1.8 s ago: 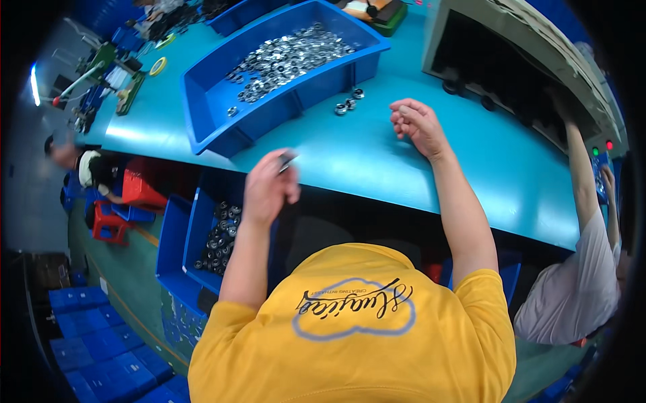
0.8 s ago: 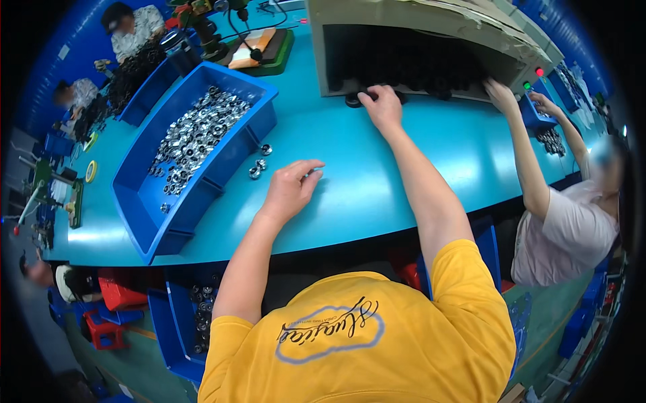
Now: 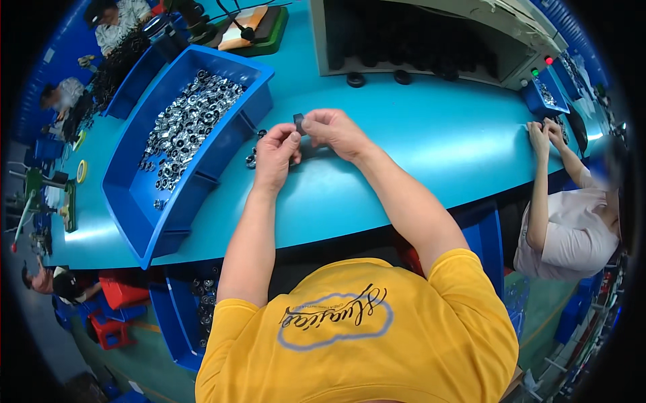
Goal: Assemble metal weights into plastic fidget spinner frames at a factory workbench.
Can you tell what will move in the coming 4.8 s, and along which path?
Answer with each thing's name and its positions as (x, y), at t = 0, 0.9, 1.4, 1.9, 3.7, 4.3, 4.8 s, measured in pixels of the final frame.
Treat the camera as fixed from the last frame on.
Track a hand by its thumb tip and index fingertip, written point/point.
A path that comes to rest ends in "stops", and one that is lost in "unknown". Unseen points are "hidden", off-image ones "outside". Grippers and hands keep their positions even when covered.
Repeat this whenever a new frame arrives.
black rubber tire: (299, 124) (291, 136) (286, 142) (254, 150) (291, 127) (302, 130) (302, 134)
chrome wheel hub: (261, 134) hidden hidden (275, 135) (322, 119) (313, 127) (308, 135)
left hand: (297, 132)/(299, 130) (279, 131)/(293, 134) (278, 139)/(286, 147) (237, 145)/(255, 151) (287, 129)/(295, 116) (293, 131)/(307, 122) (291, 131)/(309, 122)
right hand: (302, 125)/(301, 130) (306, 135)/(302, 123) (305, 135)/(295, 126) (279, 136)/(274, 129) (322, 119)/(309, 109) (311, 136)/(312, 121) (311, 135)/(310, 127)

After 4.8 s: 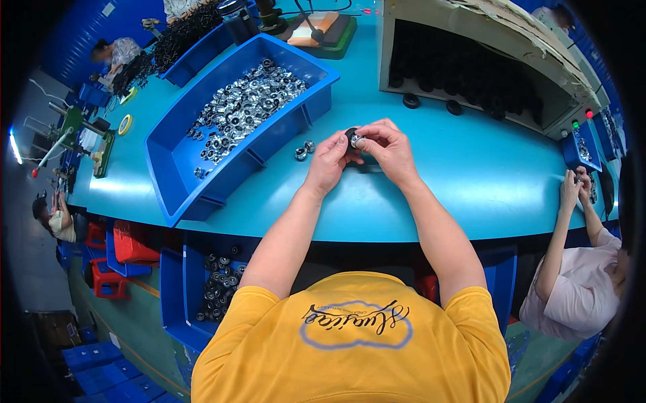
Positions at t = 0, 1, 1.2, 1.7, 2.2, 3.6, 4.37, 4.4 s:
left hand: (342, 134)/(359, 130) (349, 140)/(353, 132) (352, 138)/(358, 130) (350, 138)/(356, 132) (357, 144)/(358, 127) (350, 141)/(356, 132) (367, 154)/(363, 127) (366, 154)/(363, 127)
right hand: (359, 142)/(359, 134) (355, 142)/(356, 137) (358, 139)/(359, 135) (354, 138)/(358, 138) (359, 136)/(358, 133) (359, 133)/(358, 136) (369, 127)/(361, 131) (369, 127)/(362, 131)

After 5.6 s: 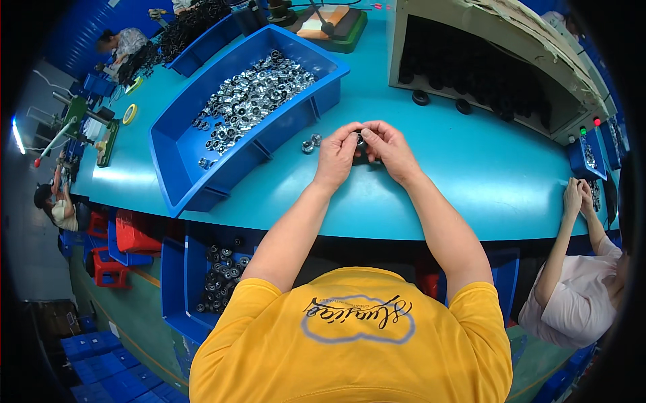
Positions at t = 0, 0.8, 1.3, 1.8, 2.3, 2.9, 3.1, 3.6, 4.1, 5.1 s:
black rubber tire: (359, 139) (353, 132) (361, 135) (367, 135) (369, 136) (366, 130) (352, 128) (363, 135) stops
chrome wheel hub: (359, 139) (353, 132) (361, 137) (368, 135) (370, 137) (366, 129) (352, 128) (363, 136) stops
left hand: (356, 136)/(364, 126) (339, 121)/(355, 132) (363, 135)/(366, 124) (372, 146)/(371, 122) (374, 149)/(372, 125) (361, 133)/(367, 132) (340, 120)/(361, 135) (361, 136)/(365, 125) (371, 146)/(370, 121) (373, 148)/(369, 128)
right hand: (364, 129)/(360, 131) (362, 133)/(355, 128) (369, 133)/(364, 130) (373, 135)/(370, 130) (372, 136)/(371, 132) (375, 126)/(366, 121) (363, 138)/(360, 126) (370, 136)/(372, 131) (373, 134)/(373, 130) (376, 125)/(369, 129)

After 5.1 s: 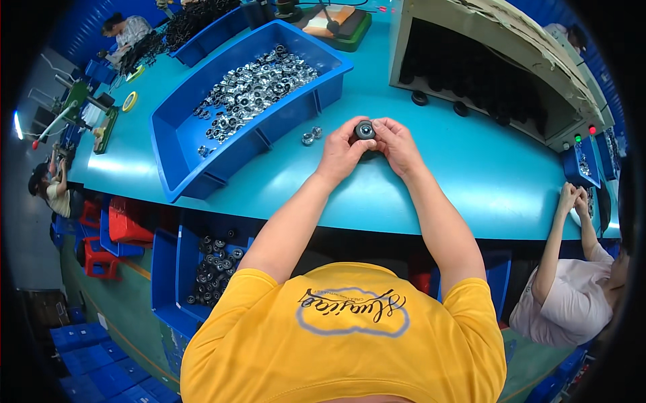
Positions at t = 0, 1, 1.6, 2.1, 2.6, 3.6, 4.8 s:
black rubber tire: (365, 130) (361, 132) (365, 132) (366, 137) (224, 248) hidden hidden
chrome wheel hub: (365, 130) (361, 132) (367, 132) (366, 137) (224, 248) hidden hidden
left hand: (372, 143)/(369, 124) (355, 123)/(357, 125) (375, 144)/(371, 122) (370, 152)/(362, 129) (229, 247)/(222, 243) (326, 241)/(333, 232) (343, 262)/(357, 255)
right hand: (376, 121)/(368, 125) (367, 130)/(364, 127) (373, 127)/(369, 121) (370, 129)/(367, 118) (364, 134)/(362, 131) unknown

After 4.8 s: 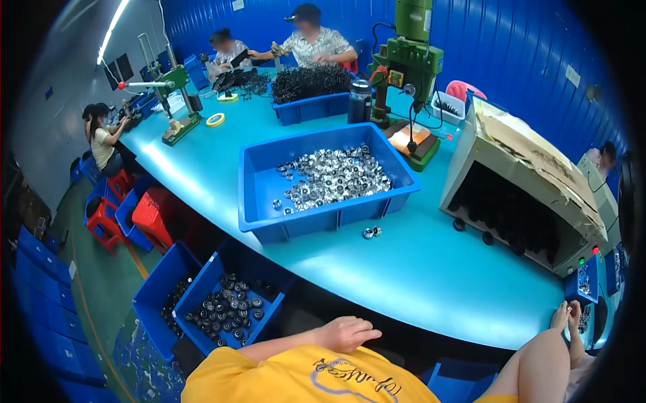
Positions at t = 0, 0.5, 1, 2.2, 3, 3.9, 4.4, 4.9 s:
chrome wheel hub: (376, 231) (376, 231) (376, 231) (376, 231) (376, 231) (376, 231) (407, 250) hidden
left hand: (361, 338)/(376, 333) (367, 340)/(383, 339) (362, 259)/(371, 247) (361, 247)/(368, 230) (358, 247)/(366, 231) (354, 250)/(362, 237) (390, 261)/(400, 249) (356, 244)/(367, 240)

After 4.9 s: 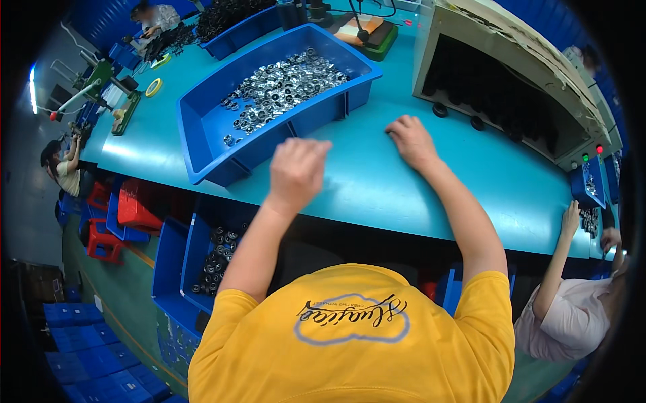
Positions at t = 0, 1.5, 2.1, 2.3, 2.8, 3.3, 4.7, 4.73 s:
handful of chrome wheel hubs: hidden (379, 126) (384, 125) (382, 127) (387, 131) (390, 132) stops
left hand: (318, 154)/(328, 146) (377, 134)/(385, 120) (382, 133)/(389, 115) (383, 135)/(390, 115) (386, 142)/(392, 120) (391, 147)/(399, 116) (399, 148)/(397, 119) (399, 148)/(397, 119)
right hand: (393, 136)/(389, 132) (424, 138)/(429, 128) (541, 200)/(543, 196) (527, 209)/(530, 203) (524, 212)/(527, 207) stops

